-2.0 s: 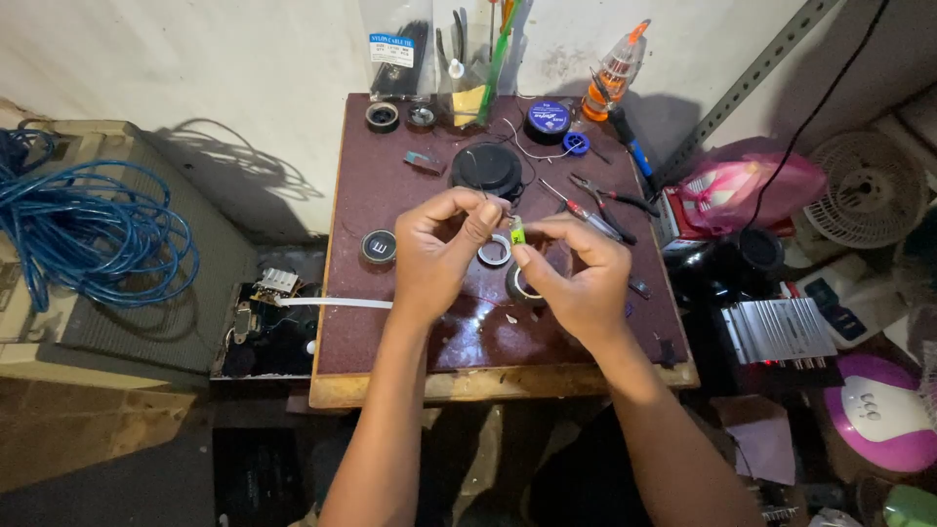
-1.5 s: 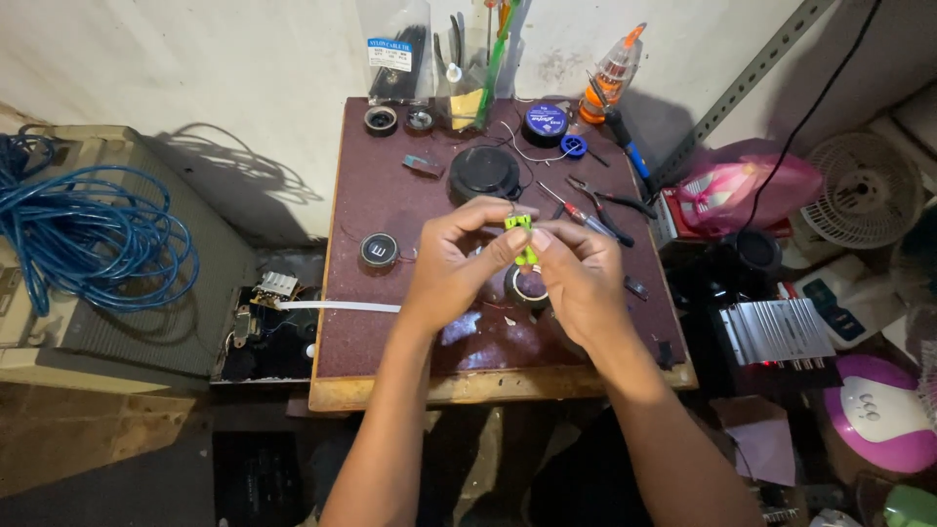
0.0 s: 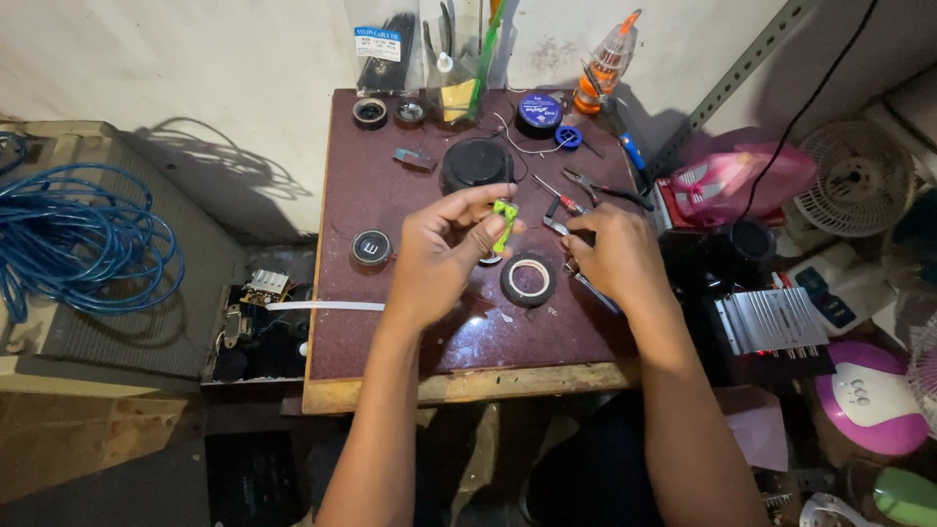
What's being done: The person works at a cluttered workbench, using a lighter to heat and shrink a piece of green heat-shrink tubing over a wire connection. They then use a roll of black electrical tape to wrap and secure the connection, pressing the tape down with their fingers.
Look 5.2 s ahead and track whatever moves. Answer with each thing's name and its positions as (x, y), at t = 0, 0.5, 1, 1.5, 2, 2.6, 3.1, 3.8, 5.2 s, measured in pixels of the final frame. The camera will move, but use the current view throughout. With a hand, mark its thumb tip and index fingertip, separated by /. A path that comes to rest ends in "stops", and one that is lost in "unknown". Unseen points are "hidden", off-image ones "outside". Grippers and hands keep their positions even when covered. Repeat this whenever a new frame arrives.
small green battery pack with wires: (504, 224) (518, 229) (534, 241) (536, 259) (537, 259) (536, 263) (541, 267) (538, 261) (541, 269)
slim metal utility knife: (574, 240) (599, 228) (624, 244) (607, 262) stops
left hand: (506, 217)/(508, 182) (523, 230)/(526, 202) (537, 247)/(544, 220) (536, 248)/(553, 227) (535, 248)/(552, 225) (535, 255)/(553, 232) (544, 264)/(563, 244) (535, 260)/(548, 237) (539, 262)/(545, 232)
right hand: (570, 239)/(569, 225) (600, 203)/(583, 187) (560, 221)/(569, 225) (566, 225)/(564, 226) (569, 227)/(568, 227) (568, 225)/(559, 226) (566, 232)/(562, 232) (575, 238)/(576, 240) (570, 233)/(571, 237)

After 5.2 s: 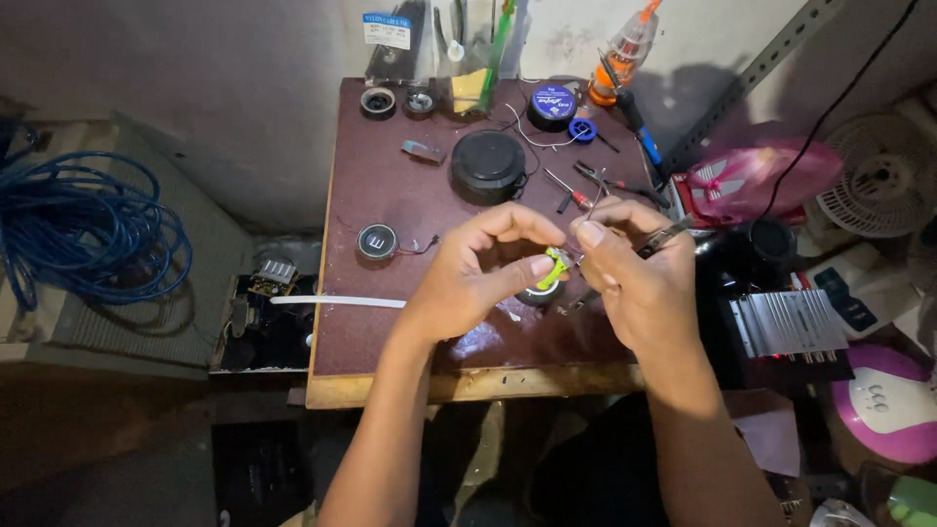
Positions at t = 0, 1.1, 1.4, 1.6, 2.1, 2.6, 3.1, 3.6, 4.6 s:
small green battery pack with wires: (552, 268) (546, 266) (547, 265) (548, 261) (549, 264) (537, 250) (535, 244) stops
slim metal utility knife: (630, 262) (632, 251) (622, 249) (620, 248) (602, 255) (598, 234) (584, 234) (588, 242) (588, 247)
left hand: (550, 262)/(558, 230) (564, 237)/(572, 228) (558, 239)/(574, 220) (550, 237)/(561, 222) (556, 236)/(570, 223) (540, 221)/(559, 215) (537, 215)/(551, 215) (537, 224)/(546, 219) (540, 228)/(548, 225)
right hand: (584, 230)/(585, 235) (675, 197)/(566, 202) (646, 202)/(577, 220) (623, 211)/(589, 242) (606, 223)/(595, 245) (597, 213)/(582, 238) (580, 233)/(568, 235) (563, 224)/(556, 216) (561, 222)/(557, 218)

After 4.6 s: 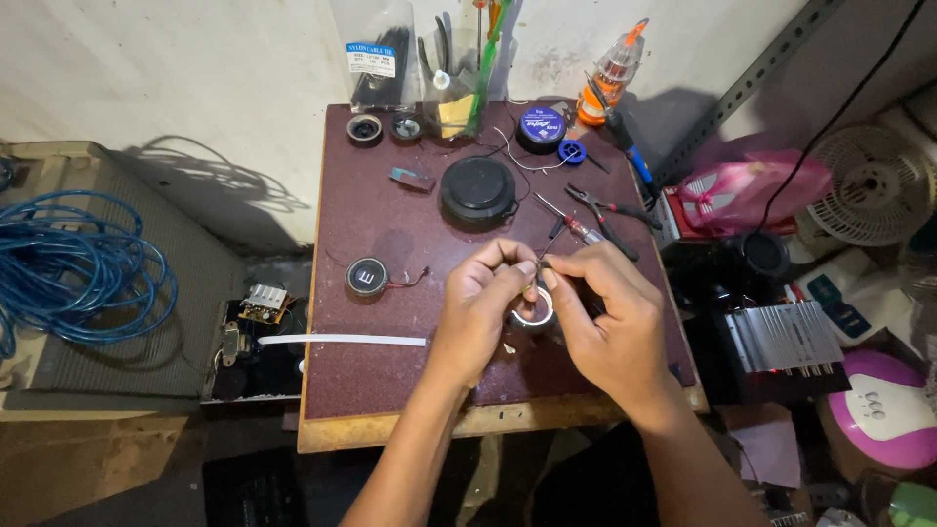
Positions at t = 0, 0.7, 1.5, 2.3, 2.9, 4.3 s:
small green battery pack with wires: (520, 284) (515, 275) (510, 274) (508, 277) (516, 280) (501, 282)

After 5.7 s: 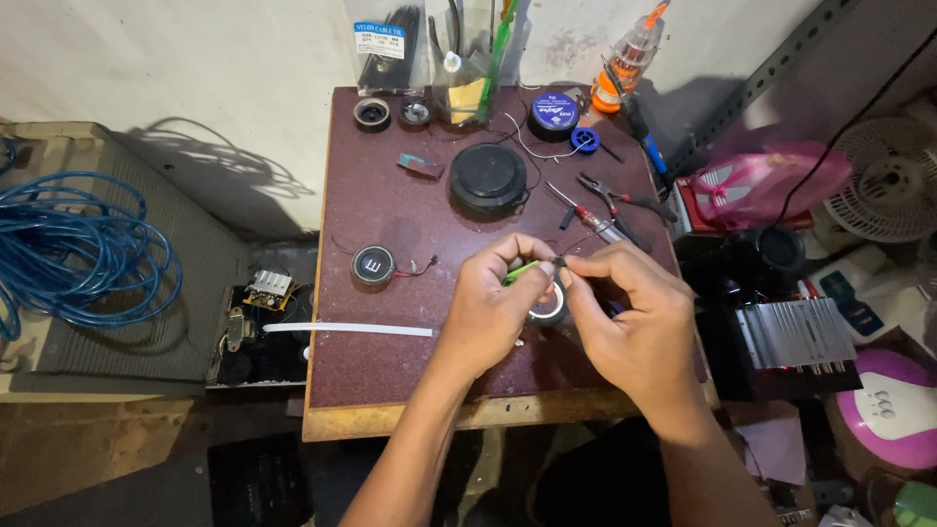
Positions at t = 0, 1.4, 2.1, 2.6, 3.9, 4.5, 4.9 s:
small green battery pack with wires: (520, 272) (524, 275) (544, 254) (556, 258) (535, 295) stops
slim metal utility knife: (605, 291) (620, 298) (628, 291) (612, 279) (588, 294) (589, 289) (575, 290)
left hand: (548, 271)/(556, 262) (551, 274)/(555, 256) (536, 253)/(532, 217) (549, 247)/(544, 232) (524, 283)/(528, 292) (522, 275)/(526, 292) (525, 275)/(530, 292)
right hand: (574, 267)/(566, 263) (576, 258)/(575, 259) (544, 272)/(556, 246) (563, 254)/(559, 238) (555, 292)/(540, 281) (552, 283)/(543, 275) (543, 282)/(542, 278)

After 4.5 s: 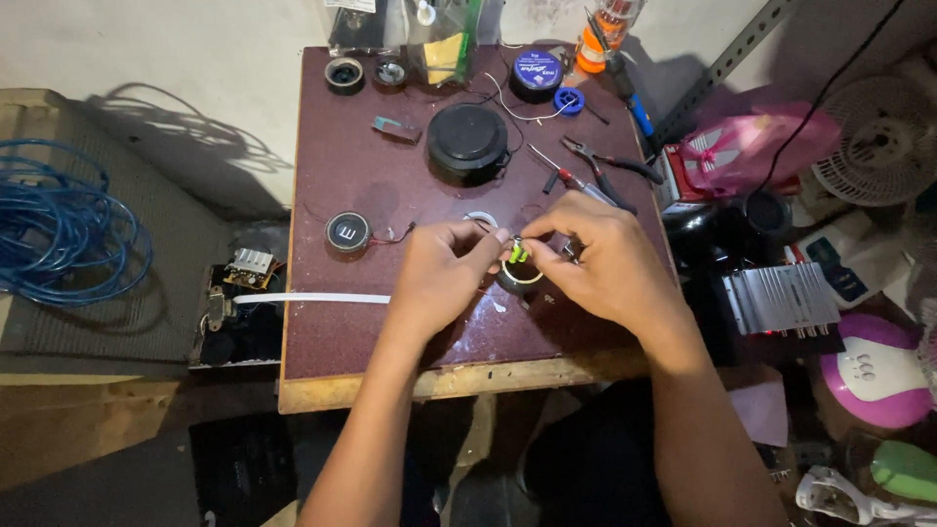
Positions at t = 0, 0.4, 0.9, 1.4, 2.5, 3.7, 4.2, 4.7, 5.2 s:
small green battery pack with wires: (517, 253) (514, 254) (515, 255) (517, 250) (538, 238) (531, 237) (527, 236) (531, 238) (555, 259)
slim metal utility knife: (570, 249) (555, 251) (551, 250) (563, 239) (618, 237) (637, 235) (628, 241) (632, 240) (628, 246)
left hand: (501, 237)/(506, 255) (504, 237)/(509, 255) (510, 239)/(514, 245) (509, 238)/(516, 245) (547, 260)/(545, 217) (538, 256)/(530, 217) (534, 252)/(525, 215) (538, 254)/(529, 214) (552, 277)/(558, 226)
right hand: (532, 244)/(522, 235) (523, 243)/(522, 239) (527, 237)/(522, 242) (531, 230)/(531, 234) (553, 238)/(552, 229) (562, 221)/(565, 222) (559, 222)/(563, 222) (565, 218)/(565, 221) (572, 211)/(578, 219)

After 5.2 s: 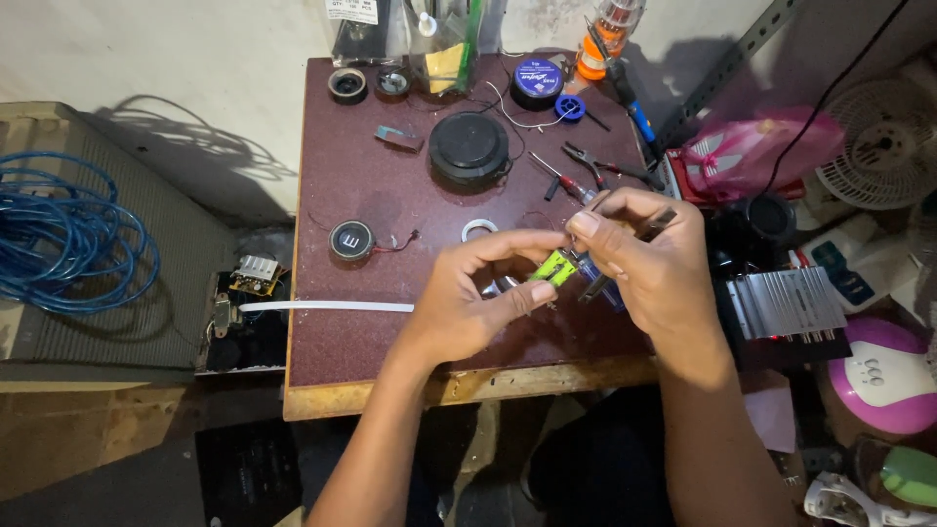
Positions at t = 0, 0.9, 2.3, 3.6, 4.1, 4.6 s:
small green battery pack with wires: (556, 266) (549, 268) (540, 259) (534, 273) (514, 248) (496, 240)
slim metal utility knife: (630, 253) (631, 253) (635, 259) (618, 238) (611, 278) (596, 261)
left hand: (554, 285)/(559, 234) (562, 287)/(562, 238) (558, 285)/(538, 234) (529, 271)/(545, 248) (512, 232)/(521, 201) (490, 215)/(505, 199)
right hand: (573, 218)/(579, 226) (564, 221)/(572, 233) (568, 233)/(580, 249) (545, 229)/(545, 239) (601, 249)/(590, 210) (590, 229)/(588, 164)

